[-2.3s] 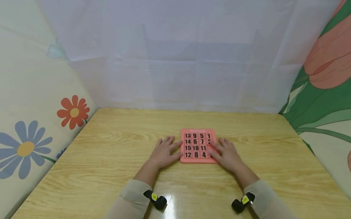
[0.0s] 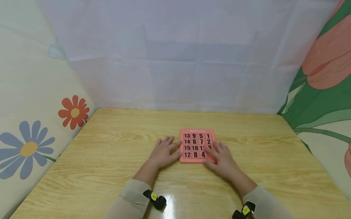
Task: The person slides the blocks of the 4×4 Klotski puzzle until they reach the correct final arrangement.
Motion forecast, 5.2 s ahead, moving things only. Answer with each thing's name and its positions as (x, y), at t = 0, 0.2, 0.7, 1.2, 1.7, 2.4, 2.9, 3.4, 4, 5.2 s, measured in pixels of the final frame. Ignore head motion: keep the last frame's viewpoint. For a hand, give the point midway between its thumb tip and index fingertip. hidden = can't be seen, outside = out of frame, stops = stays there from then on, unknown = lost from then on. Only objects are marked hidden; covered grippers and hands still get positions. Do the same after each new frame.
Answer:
pink number 4 tile: (203, 155) (203, 155) (204, 155) (209, 155) (210, 155) hidden hidden hidden hidden hidden
pink number 8 tile: (195, 155) (195, 155) (195, 155) (195, 155) (195, 155) (195, 155) (195, 155) (202, 155) (203, 155) hidden
right hand: (192, 153) (189, 156) (190, 157) (195, 158) (196, 157) (182, 157) (182, 158) (187, 158) (189, 158) (177, 158)

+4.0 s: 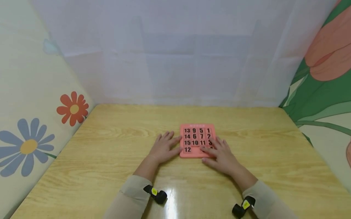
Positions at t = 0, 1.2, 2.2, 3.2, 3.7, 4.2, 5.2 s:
pink number 12 tile: (188, 150) (189, 150) (196, 150) (196, 150) (196, 150) (196, 150) hidden
right hand: (190, 152) (177, 153) (183, 153) (177, 144) (177, 147) (177, 150) (179, 139)

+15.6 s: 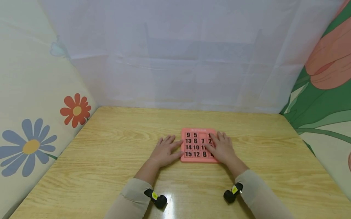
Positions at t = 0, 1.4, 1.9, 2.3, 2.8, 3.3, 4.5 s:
right hand: (196, 137) (192, 138) (196, 142) (199, 146) stops

